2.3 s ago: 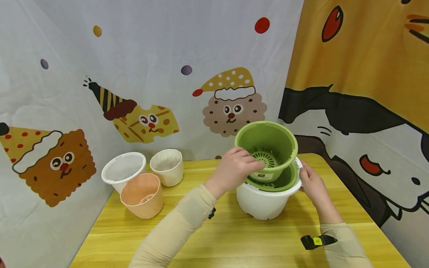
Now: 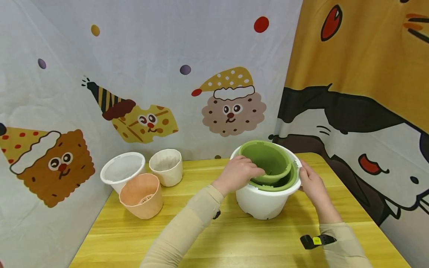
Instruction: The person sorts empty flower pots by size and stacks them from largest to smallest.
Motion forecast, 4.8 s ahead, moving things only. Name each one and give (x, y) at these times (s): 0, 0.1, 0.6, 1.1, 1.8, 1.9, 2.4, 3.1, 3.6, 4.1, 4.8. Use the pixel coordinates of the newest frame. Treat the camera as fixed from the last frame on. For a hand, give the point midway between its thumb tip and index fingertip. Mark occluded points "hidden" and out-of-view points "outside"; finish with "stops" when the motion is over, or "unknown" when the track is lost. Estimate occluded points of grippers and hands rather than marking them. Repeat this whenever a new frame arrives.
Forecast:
left hand: (259, 173) (259, 172) (259, 174) (260, 177) (261, 178) (261, 179) (263, 179) (266, 182) (265, 183) (262, 181) (261, 181)

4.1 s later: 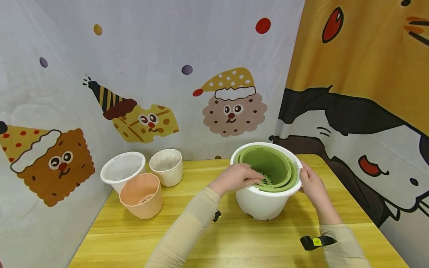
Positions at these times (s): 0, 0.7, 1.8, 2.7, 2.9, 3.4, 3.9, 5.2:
left hand: (263, 182) (262, 182) (247, 175) (238, 177) (236, 179) (229, 183) (219, 182) (187, 185)

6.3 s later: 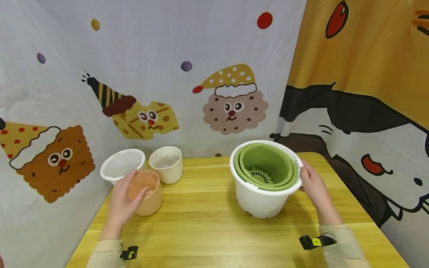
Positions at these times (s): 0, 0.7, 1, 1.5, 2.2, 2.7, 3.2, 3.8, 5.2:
left hand: (142, 180) (118, 177) (113, 176) (110, 179) (98, 176) (98, 176) (104, 176) (110, 178) (100, 187)

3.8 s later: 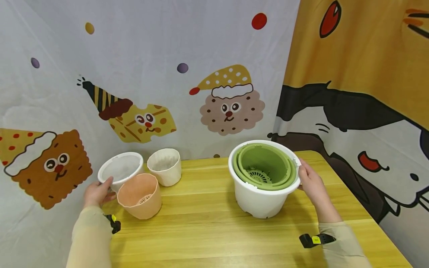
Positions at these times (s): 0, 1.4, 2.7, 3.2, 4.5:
medium white flower pot: (121, 172) (117, 172) (106, 158) (116, 151) (159, 137)
left hand: (108, 182) (97, 191) (85, 176) (92, 167) (134, 143)

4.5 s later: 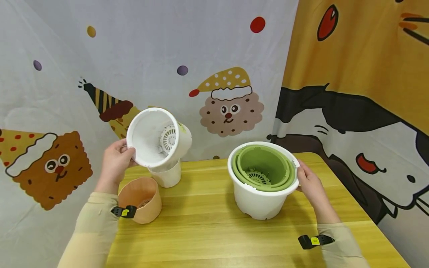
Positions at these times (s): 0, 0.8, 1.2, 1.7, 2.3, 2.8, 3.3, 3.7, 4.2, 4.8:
medium white flower pot: (159, 138) (177, 135) (189, 134) (209, 132) (228, 132) (243, 135) (255, 143) (261, 149) (266, 153) (267, 154)
left hand: (134, 144) (151, 139) (163, 138) (182, 134) (202, 132) (216, 133) (229, 137) (236, 140) (241, 144) (244, 146)

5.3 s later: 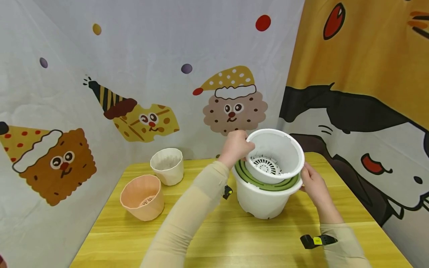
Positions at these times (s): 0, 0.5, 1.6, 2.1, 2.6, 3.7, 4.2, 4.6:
left hand: (250, 148) (248, 152) (247, 154) (247, 153) (246, 152) (246, 151) (242, 148) (236, 145)

